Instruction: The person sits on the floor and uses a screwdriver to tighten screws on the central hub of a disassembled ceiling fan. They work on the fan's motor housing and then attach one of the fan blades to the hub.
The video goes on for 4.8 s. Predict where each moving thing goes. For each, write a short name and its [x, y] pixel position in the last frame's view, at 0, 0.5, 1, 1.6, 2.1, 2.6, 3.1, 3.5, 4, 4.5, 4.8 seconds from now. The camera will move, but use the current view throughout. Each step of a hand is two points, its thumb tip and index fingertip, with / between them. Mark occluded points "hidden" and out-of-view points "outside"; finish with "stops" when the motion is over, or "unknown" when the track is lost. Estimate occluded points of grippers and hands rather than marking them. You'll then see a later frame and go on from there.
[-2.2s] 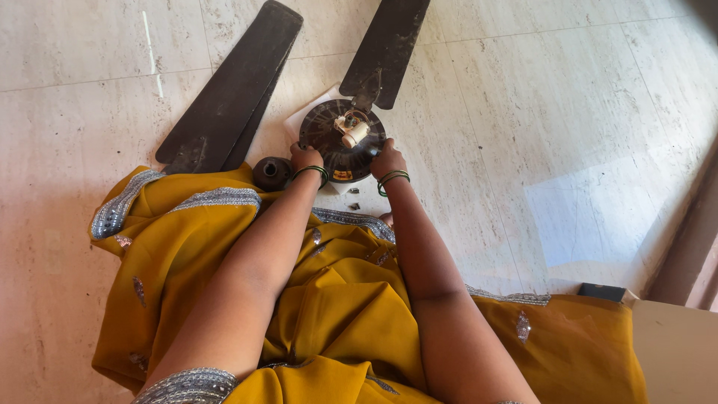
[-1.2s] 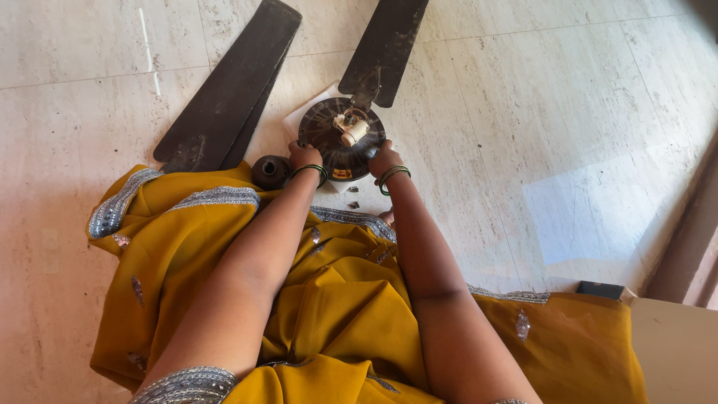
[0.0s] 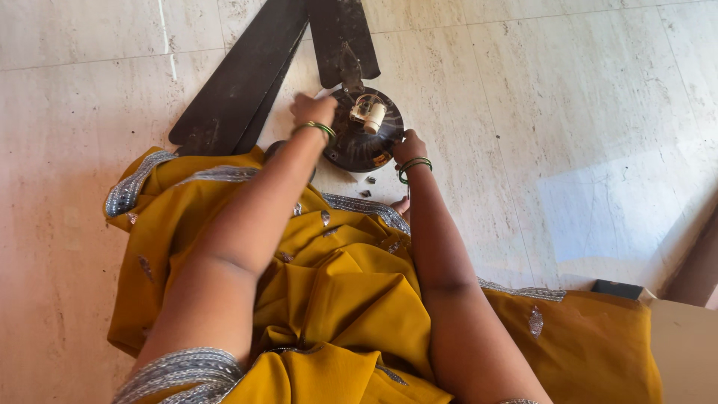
ceiling fan motor hub with one attached blade: [361, 128] [358, 121] [350, 111] [352, 116] [409, 134] stops
dark brown fan blade: [239, 74] [247, 56] [243, 60] [182, 33] [333, 37] [462, 92] [512, 118] [475, 150] [471, 163] [478, 167] [480, 168]
small yellow screwdriver: hidden hidden hidden hidden [415, 160] [467, 157] [498, 169] [482, 187] [468, 200] [456, 195] hidden
left hand: [330, 105]/[306, 99] [240, 125]/[191, 87] [232, 126]/[184, 94] [136, 76]/[138, 74] [258, 46]/[252, 48] [366, 85]/[362, 77] [385, 135]/[375, 132] [390, 148]/[386, 149] [392, 158]/[388, 157] [383, 164]/[385, 144] [383, 166]/[387, 146]
right hand: [397, 141]/[403, 137] [393, 140]/[400, 139] [389, 138]/[397, 136] [387, 141]/[394, 141] [403, 110]/[405, 106] [497, 105]/[493, 104] [526, 132]/[516, 147] [496, 160]/[493, 169] [499, 182]/[503, 191] [455, 153]/[456, 156] [431, 154]/[435, 157]

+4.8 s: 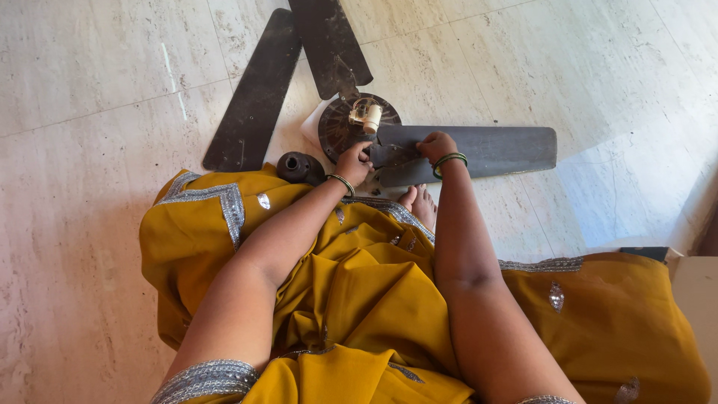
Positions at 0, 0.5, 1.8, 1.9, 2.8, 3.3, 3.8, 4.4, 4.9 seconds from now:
dark brown fan blade: [469, 151] [467, 156] [468, 149] [474, 145] [482, 137] [484, 139] [480, 138] [479, 128] [479, 128]
small yellow screwdriver: hidden hidden [450, 201] [451, 197] [448, 179] [449, 179] [447, 183] [459, 194] hidden
left hand: [370, 164]/[371, 143] [377, 172]/[377, 147] [351, 156]/[353, 159] [354, 155]/[356, 160] [360, 153]/[358, 153] [350, 147]/[350, 148] [356, 150]/[349, 157] [397, 212]/[388, 201] [406, 234]/[403, 224]
right hand: [418, 145]/[424, 147] [398, 149]/[407, 133] [451, 169]/[452, 176] [459, 165]/[460, 168] [461, 148]/[461, 150] [467, 148]/[466, 154] [461, 150]/[461, 156] [432, 163]/[438, 170] [379, 169]/[389, 166]

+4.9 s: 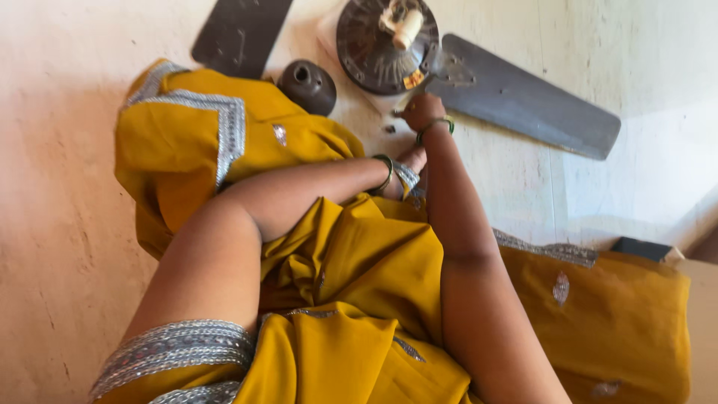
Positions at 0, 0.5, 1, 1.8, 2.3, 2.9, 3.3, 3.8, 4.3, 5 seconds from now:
dark brown fan blade: [525, 99] [525, 99] [525, 99] [525, 99] [525, 99] [551, 101] [551, 92] [550, 91] [550, 89] [543, 85]
small yellow screwdriver: hidden hidden hidden [485, 135] [477, 127] [476, 110] [474, 93] [482, 99] [479, 100] [473, 99]
small metal screw: [397, 113] hidden hidden [463, 92] [465, 79] [464, 63] [455, 54] stops
left hand: [408, 196]/[407, 183] [405, 160]/[402, 151] [411, 190]/[414, 183] [388, 129]/[383, 129] [409, 132]/[403, 128] [448, 100]/[450, 110] [453, 103]/[454, 110] [461, 104]/[461, 112] stops
right hand: [397, 115]/[408, 114] [407, 122]/[409, 118] [410, 126]/[406, 117] [460, 98]/[464, 94] [466, 84]/[467, 79] [464, 70]/[465, 66] [457, 63]/[458, 60] [462, 62]/[464, 57] [459, 64]/[462, 60] [456, 58]/[464, 55]

